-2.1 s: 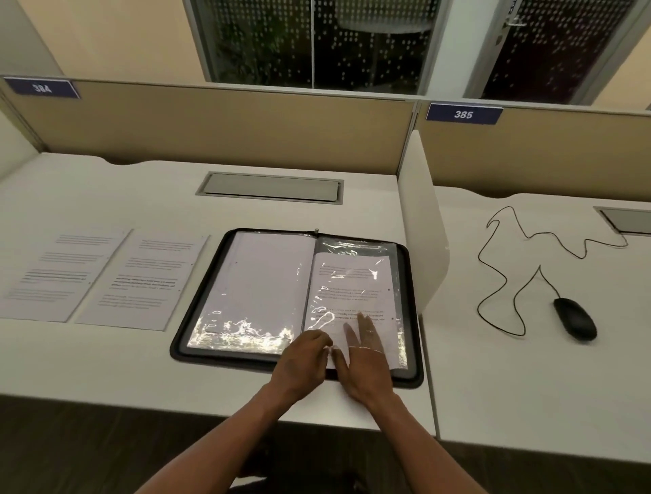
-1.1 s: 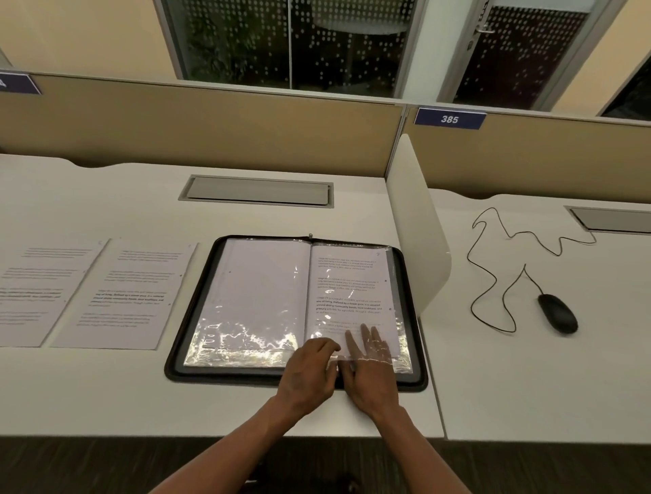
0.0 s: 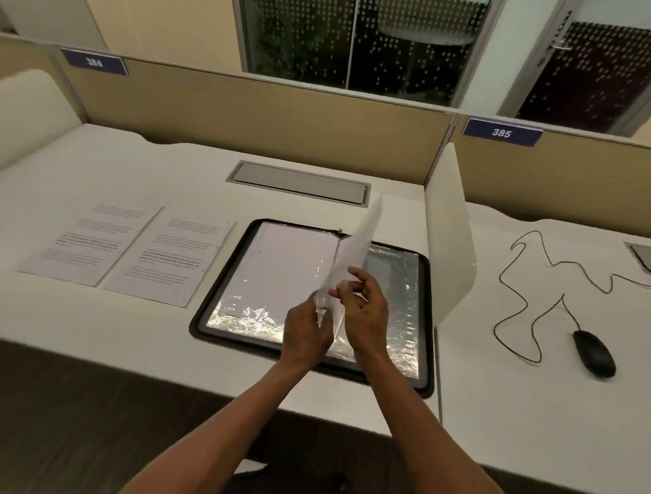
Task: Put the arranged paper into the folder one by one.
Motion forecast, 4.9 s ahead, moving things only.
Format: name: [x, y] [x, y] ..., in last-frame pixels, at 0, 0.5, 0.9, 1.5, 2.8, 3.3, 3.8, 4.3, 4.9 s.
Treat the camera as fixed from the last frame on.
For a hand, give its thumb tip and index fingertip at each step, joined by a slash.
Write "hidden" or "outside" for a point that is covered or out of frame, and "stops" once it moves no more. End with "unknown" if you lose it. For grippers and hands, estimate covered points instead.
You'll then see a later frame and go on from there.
printed white paper sheet: [351, 260] [286, 272] [281, 273] stops
printed white paper sheet: [173, 258] [173, 258] [173, 258] [173, 258] [194, 287] [309, 356] [345, 398] [376, 466] [371, 474]
left hand: [330, 308]/[323, 290] [244, 301]/[232, 279] [201, 296]/[197, 286] [108, 265]/[95, 257] [202, 295]/[208, 297] [287, 323]/[280, 305] [314, 361]/[313, 341] [348, 354]/[347, 348] [352, 354]/[352, 356]
right hand: [348, 283]/[350, 271] [273, 321]/[288, 300] [224, 290]/[243, 283] [141, 278]/[158, 261] [225, 282]/[228, 276] [339, 360]/[341, 342] [382, 390]/[378, 387] [408, 454]/[398, 446] [402, 450]/[391, 442]

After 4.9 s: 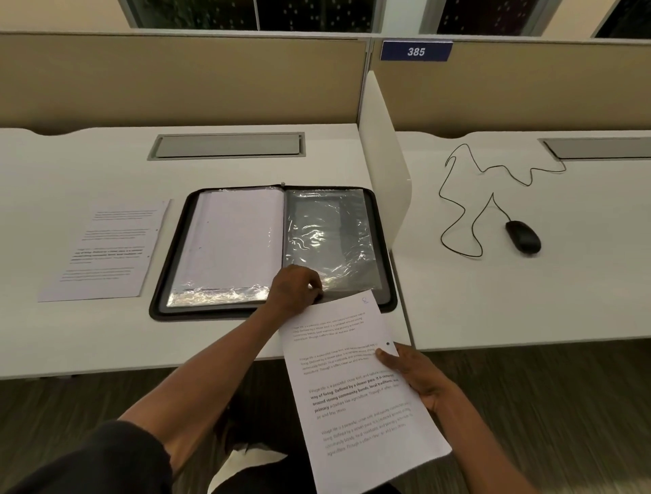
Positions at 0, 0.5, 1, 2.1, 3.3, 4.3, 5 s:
printed white paper sheet: [358, 385] [348, 383] [363, 376] [361, 366] [353, 361] [353, 357] [340, 343]
left hand: [319, 291]/[319, 293] [328, 293]/[320, 291] [333, 289]/[334, 286] [328, 303]/[324, 301] [323, 326]/[312, 300] [328, 330]/[312, 297] [334, 342]/[322, 306]
right hand: [377, 355]/[368, 353] [366, 341]/[358, 348] [384, 324]/[376, 334] [384, 317]/[375, 324] [337, 325]/[339, 300] [336, 319]/[342, 289] [333, 308]/[346, 287]

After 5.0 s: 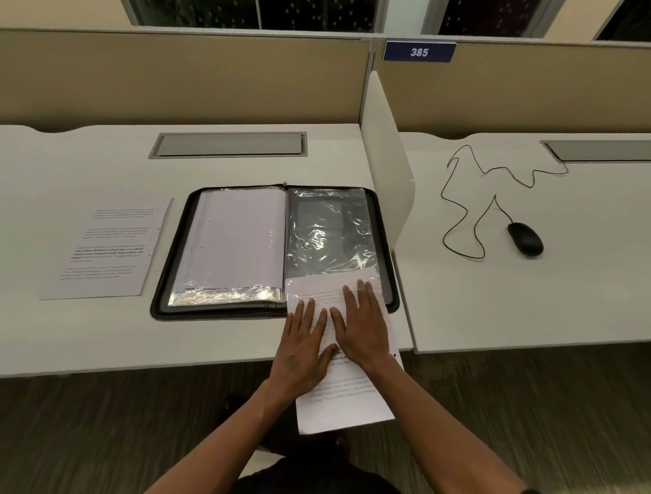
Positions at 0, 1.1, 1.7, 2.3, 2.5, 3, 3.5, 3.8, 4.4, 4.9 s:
printed white paper sheet: [341, 344] [332, 282] [334, 255] [329, 236] [328, 235] [327, 235] [277, 203] [225, 223] [230, 237] [230, 237]
left hand: [335, 343]/[323, 307] [335, 349]/[323, 307] [326, 318]/[311, 292] [316, 316]/[311, 283] [315, 315]/[309, 282] [310, 314]/[305, 278] [230, 250]/[234, 251] [195, 231]/[196, 235] [146, 260]/[144, 252] [136, 281]/[99, 260]
right hand: [334, 309]/[347, 288] [338, 322]/[343, 305] [331, 310]/[337, 288] [325, 285]/[328, 261] [323, 284]/[327, 267] [362, 263]/[376, 254] [259, 224]/[259, 207] [195, 239]/[190, 227] [228, 265]/[246, 244] [185, 272]/[195, 254]

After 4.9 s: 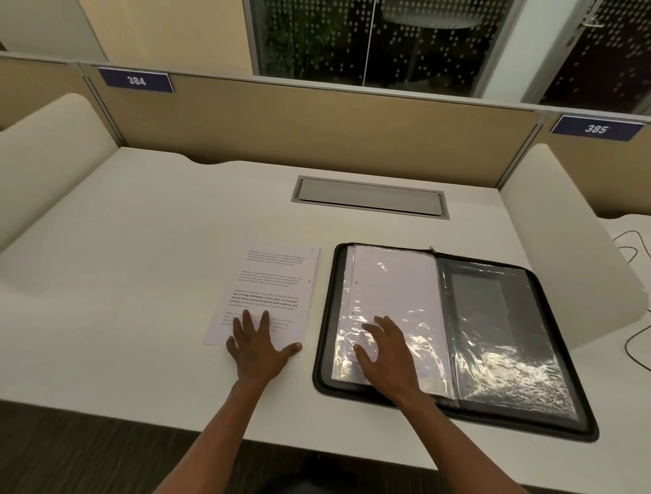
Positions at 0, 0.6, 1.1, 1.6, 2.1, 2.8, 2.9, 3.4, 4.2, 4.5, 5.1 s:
printed white paper sheet: [267, 292] [316, 288] [426, 362] [500, 428] outside outside outside outside outside outside outside
left hand: [299, 341]/[261, 310] [318, 330]/[313, 315] [404, 426]/[426, 390] [502, 438]/[496, 394] [491, 403]/[484, 392] [497, 395]/[481, 400] [495, 393]/[484, 399] [490, 396]/[487, 398] [488, 400]/[488, 403] [498, 404]/[501, 394] [522, 399]/[520, 402]
right hand: [356, 346]/[362, 324] [368, 304]/[366, 306] [482, 326]/[455, 334] [541, 426]/[533, 415] outside outside outside outside [583, 471]/[566, 470] [584, 461]/[557, 469] [580, 449]/[563, 448]

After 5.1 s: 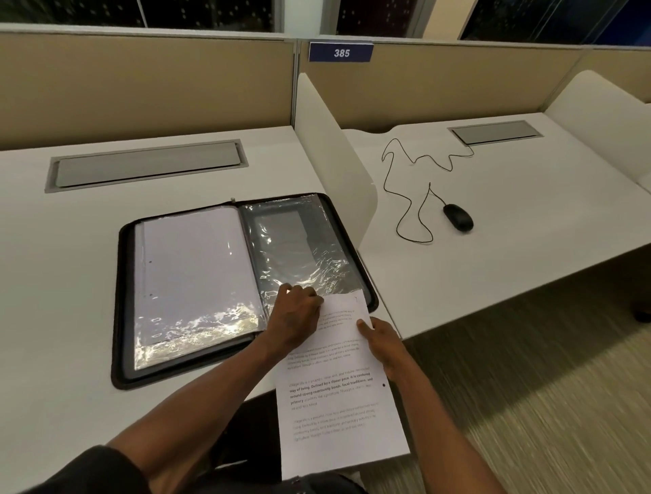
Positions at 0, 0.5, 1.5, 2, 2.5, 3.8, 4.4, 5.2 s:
printed white paper sheet: [336, 379] [333, 376] [332, 372] [331, 372] [331, 371] [324, 366] [329, 338] [320, 309]
left hand: [316, 303]/[318, 305] [325, 301]/[328, 292] [345, 291]/[347, 285] [351, 287]/[352, 282] [350, 285]/[350, 290] [319, 316]/[310, 298] [314, 315]/[312, 295] [298, 319]/[295, 303]
right hand: [358, 320]/[352, 325] [358, 314]/[351, 325] [359, 303]/[352, 318] [358, 304]/[351, 312] [361, 303]/[357, 314] [333, 341]/[337, 319] [320, 326]/[325, 299] [308, 319]/[308, 293]

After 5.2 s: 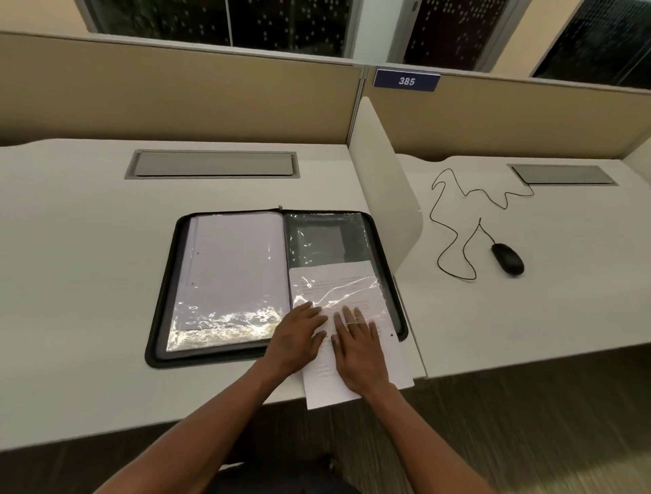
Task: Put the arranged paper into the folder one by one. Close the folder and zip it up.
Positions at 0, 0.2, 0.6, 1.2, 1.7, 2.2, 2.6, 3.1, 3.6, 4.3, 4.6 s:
printed white paper sheet: [232, 271] [232, 271] [232, 271] [232, 271] [232, 271] [232, 271] [232, 271] [232, 271] [229, 254] hidden hidden
printed white paper sheet: [346, 328] [345, 322] [339, 298] [335, 275] [333, 265] [332, 262] [329, 262] [329, 262] [329, 262] [326, 257] hidden
left hand: [323, 334]/[322, 317] [322, 328]/[324, 315] [321, 323]/[326, 316] [318, 319]/[324, 308] [317, 319]/[325, 311] [316, 324]/[323, 312] [236, 291]/[232, 280] [201, 280]/[189, 279] [169, 244]/[159, 229] [301, 224]/[292, 203] [334, 257]/[327, 251]
right hand: [333, 336]/[337, 309] [332, 330]/[337, 306] [324, 316]/[331, 292] [325, 311]/[333, 298] [322, 320]/[329, 300] [324, 326]/[325, 312] [381, 303]/[394, 301] [368, 301]/[395, 298] [367, 297]/[393, 301] [343, 239]/[336, 257] [338, 218]/[323, 247]

